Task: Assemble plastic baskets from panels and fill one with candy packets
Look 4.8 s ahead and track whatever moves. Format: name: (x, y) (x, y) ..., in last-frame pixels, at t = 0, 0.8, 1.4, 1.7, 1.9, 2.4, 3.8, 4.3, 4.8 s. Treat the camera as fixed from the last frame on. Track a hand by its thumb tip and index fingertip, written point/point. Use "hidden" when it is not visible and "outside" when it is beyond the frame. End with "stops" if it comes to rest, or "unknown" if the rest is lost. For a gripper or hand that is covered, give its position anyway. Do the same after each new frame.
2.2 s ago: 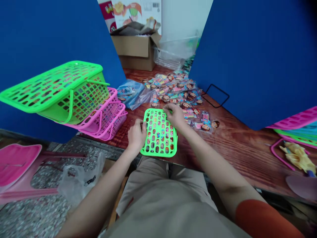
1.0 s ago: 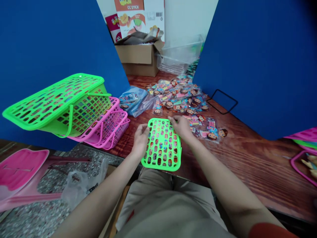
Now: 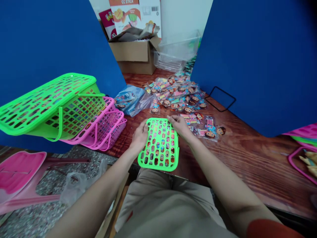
green lidded basket filled with candy packets: (159, 145) (159, 145) (160, 143) (163, 143) (166, 142) stops
left hand: (147, 125)/(148, 120) (150, 126)/(151, 120) (174, 142)/(163, 125) (175, 142)/(165, 124) (172, 139)/(166, 124) (175, 143)/(167, 125) (175, 151)/(182, 131) (167, 166)/(170, 149) (161, 161)/(163, 155)
right hand: (167, 116)/(170, 124) (170, 117)/(174, 125) (172, 115)/(172, 122) (177, 117)/(174, 123) (188, 142)/(184, 139) (181, 156)/(175, 150) (190, 148)/(181, 144) (191, 148)/(180, 145) (189, 149)/(180, 146)

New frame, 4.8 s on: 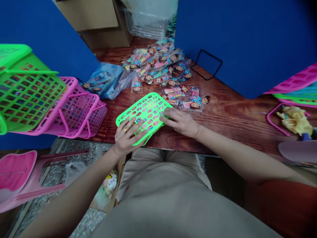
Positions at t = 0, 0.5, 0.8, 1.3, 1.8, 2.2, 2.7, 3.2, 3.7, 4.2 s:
green lidded basket filled with candy packets: (145, 118) (145, 115) (145, 114) (144, 113) (145, 113) (143, 113) (143, 114) (145, 114) (147, 117) (146, 129)
left hand: (143, 139)/(145, 133) (140, 135)/(142, 129) (141, 134)/(143, 129) (141, 133)/(147, 129) (140, 132)/(146, 128) (140, 134)/(143, 128) (153, 121)/(150, 110) (154, 122)/(155, 108) (155, 127)/(156, 113) (158, 145)/(165, 133)
right hand: (169, 122)/(159, 121) (166, 121)/(159, 119) (167, 121)/(158, 120) (168, 123)/(158, 121) (168, 125)/(158, 121) (163, 108)/(159, 101) (164, 106)/(160, 99) (154, 92)/(160, 96) (144, 97)/(148, 100) (154, 114)/(150, 113)

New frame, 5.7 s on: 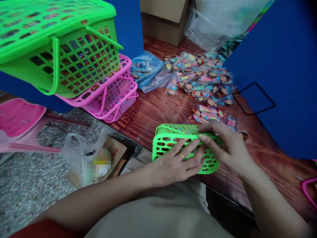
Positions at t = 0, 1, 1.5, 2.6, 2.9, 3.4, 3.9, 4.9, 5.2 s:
green lidded basket filled with candy packets: (186, 147) (185, 133) (188, 134) (187, 120) (186, 119) (188, 117) stops
left hand: (192, 168)/(203, 162) (178, 126)/(185, 124) (171, 153)/(180, 143) (181, 113)/(181, 109) (181, 119)/(185, 104) (183, 113)/(182, 103) (183, 110)/(181, 103) (184, 104)/(180, 102) (183, 102)/(179, 101)
right hand: (200, 137)/(198, 133) (190, 140)/(185, 132) (203, 159)/(195, 149) (200, 120)/(202, 114) (198, 117)/(199, 111) (204, 117)/(206, 108) (204, 113)/(206, 108) stops

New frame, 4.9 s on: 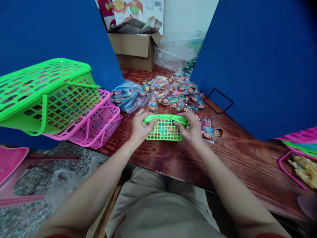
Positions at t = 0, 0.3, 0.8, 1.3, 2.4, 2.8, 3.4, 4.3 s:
left hand: (158, 118)/(156, 117) (158, 117)/(155, 116) (159, 117)/(156, 116) (160, 117)/(160, 113) (157, 117)/(159, 115) (164, 121)/(160, 116) (167, 118)/(163, 115) (165, 119)/(163, 114)
right hand: (175, 122)/(176, 118) (175, 122)/(177, 117) (190, 122)/(185, 117) (188, 121)/(185, 117) (181, 118)/(183, 118) (180, 119)/(182, 119) (179, 120)/(180, 118) (173, 123)/(175, 116)

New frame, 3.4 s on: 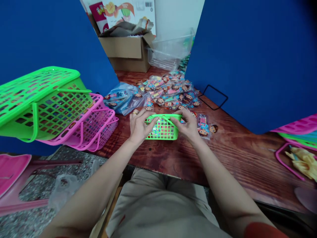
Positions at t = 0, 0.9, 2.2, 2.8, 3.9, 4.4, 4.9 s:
green lidded basket filled with candy packets: (160, 127) (160, 126) (156, 137) (157, 137) (159, 142) stops
left hand: (158, 118)/(156, 116) (158, 120)/(155, 115) (151, 151)/(152, 145) (133, 130)/(133, 132) (135, 132)/(137, 134) (137, 129)/(136, 133) (139, 127)/(141, 127)
right hand: (171, 120)/(172, 118) (166, 122)/(167, 116) (170, 156)/(168, 145) (141, 122)/(141, 122) (143, 125)/(142, 125) (143, 124)/(144, 127) (142, 123)/(144, 125)

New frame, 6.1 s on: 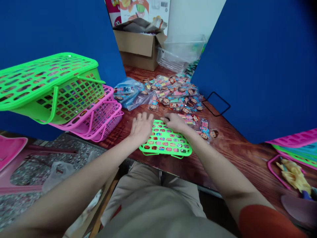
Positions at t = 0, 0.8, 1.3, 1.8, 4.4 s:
green lidded basket filled with candy packets: (165, 138) (167, 140) (167, 139) (167, 142) outside
left hand: (154, 122)/(153, 121) (171, 120)/(160, 122) stops
right hand: (161, 120)/(163, 123) (183, 121)/(185, 127) (187, 126)/(185, 129) (181, 138)/(183, 129) outside/(45, 13)

